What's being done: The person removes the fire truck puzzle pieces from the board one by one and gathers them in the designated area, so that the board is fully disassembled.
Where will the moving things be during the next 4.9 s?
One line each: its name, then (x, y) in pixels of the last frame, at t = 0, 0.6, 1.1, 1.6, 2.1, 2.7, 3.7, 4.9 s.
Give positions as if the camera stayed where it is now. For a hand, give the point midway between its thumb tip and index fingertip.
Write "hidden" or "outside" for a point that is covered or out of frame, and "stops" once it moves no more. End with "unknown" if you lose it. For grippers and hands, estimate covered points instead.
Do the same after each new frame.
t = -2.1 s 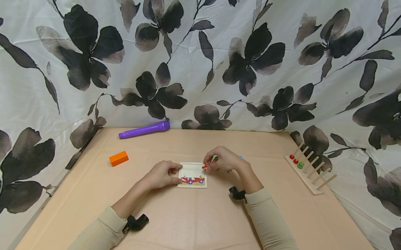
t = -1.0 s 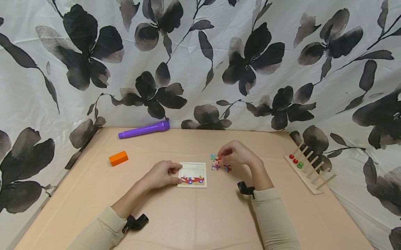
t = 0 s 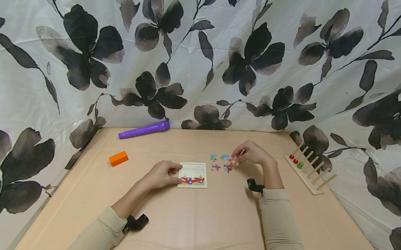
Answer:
red and orange puzzle piece: (234, 161) (238, 165) (239, 167) stops
right hand: (234, 160) (239, 163) (239, 165) (239, 166) (239, 166) (239, 167) (236, 158) (206, 159)

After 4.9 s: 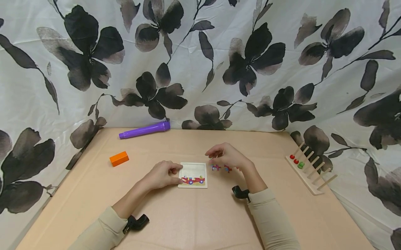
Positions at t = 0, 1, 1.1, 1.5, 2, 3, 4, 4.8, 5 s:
right hand: (206, 160) (191, 169) (190, 170) (187, 176) (184, 180) (184, 181) (185, 181) (185, 178) (185, 176)

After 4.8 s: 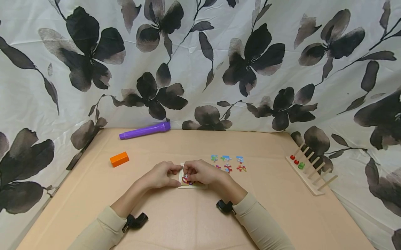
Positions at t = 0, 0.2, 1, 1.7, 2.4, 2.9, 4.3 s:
corner puzzle piece with red truck front: (185, 180) (186, 178) (197, 170) (210, 166) (215, 170) (217, 175) (218, 179)
right hand: (184, 178) (184, 176) (197, 168) (210, 164) (215, 167) (216, 172) (216, 177)

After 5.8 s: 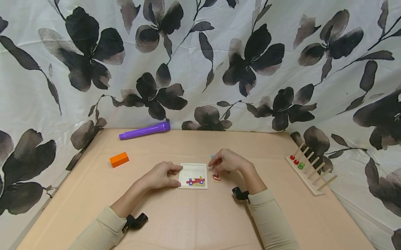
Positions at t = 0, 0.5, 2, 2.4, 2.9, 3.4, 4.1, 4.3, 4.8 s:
right hand: (210, 171) (203, 167) (190, 181) stops

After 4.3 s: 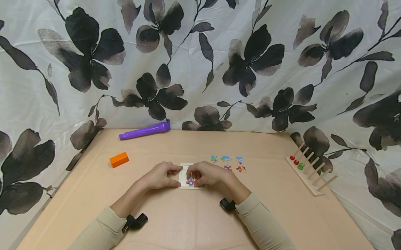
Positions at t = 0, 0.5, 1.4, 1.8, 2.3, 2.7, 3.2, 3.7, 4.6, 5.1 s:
edge puzzle piece with blue wheel: (191, 182) (191, 182) (193, 181) (194, 179) (203, 173) (211, 169) (218, 167) (225, 169) (228, 176) (228, 178)
right hand: (190, 184) (190, 184) (192, 180) (194, 178) (204, 172) (210, 167) (218, 165) (225, 167) (227, 175) (227, 176)

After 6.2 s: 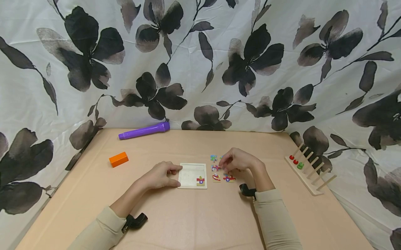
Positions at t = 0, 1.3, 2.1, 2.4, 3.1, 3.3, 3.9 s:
right hand: (221, 170) (204, 168) (199, 180) (199, 182) stops

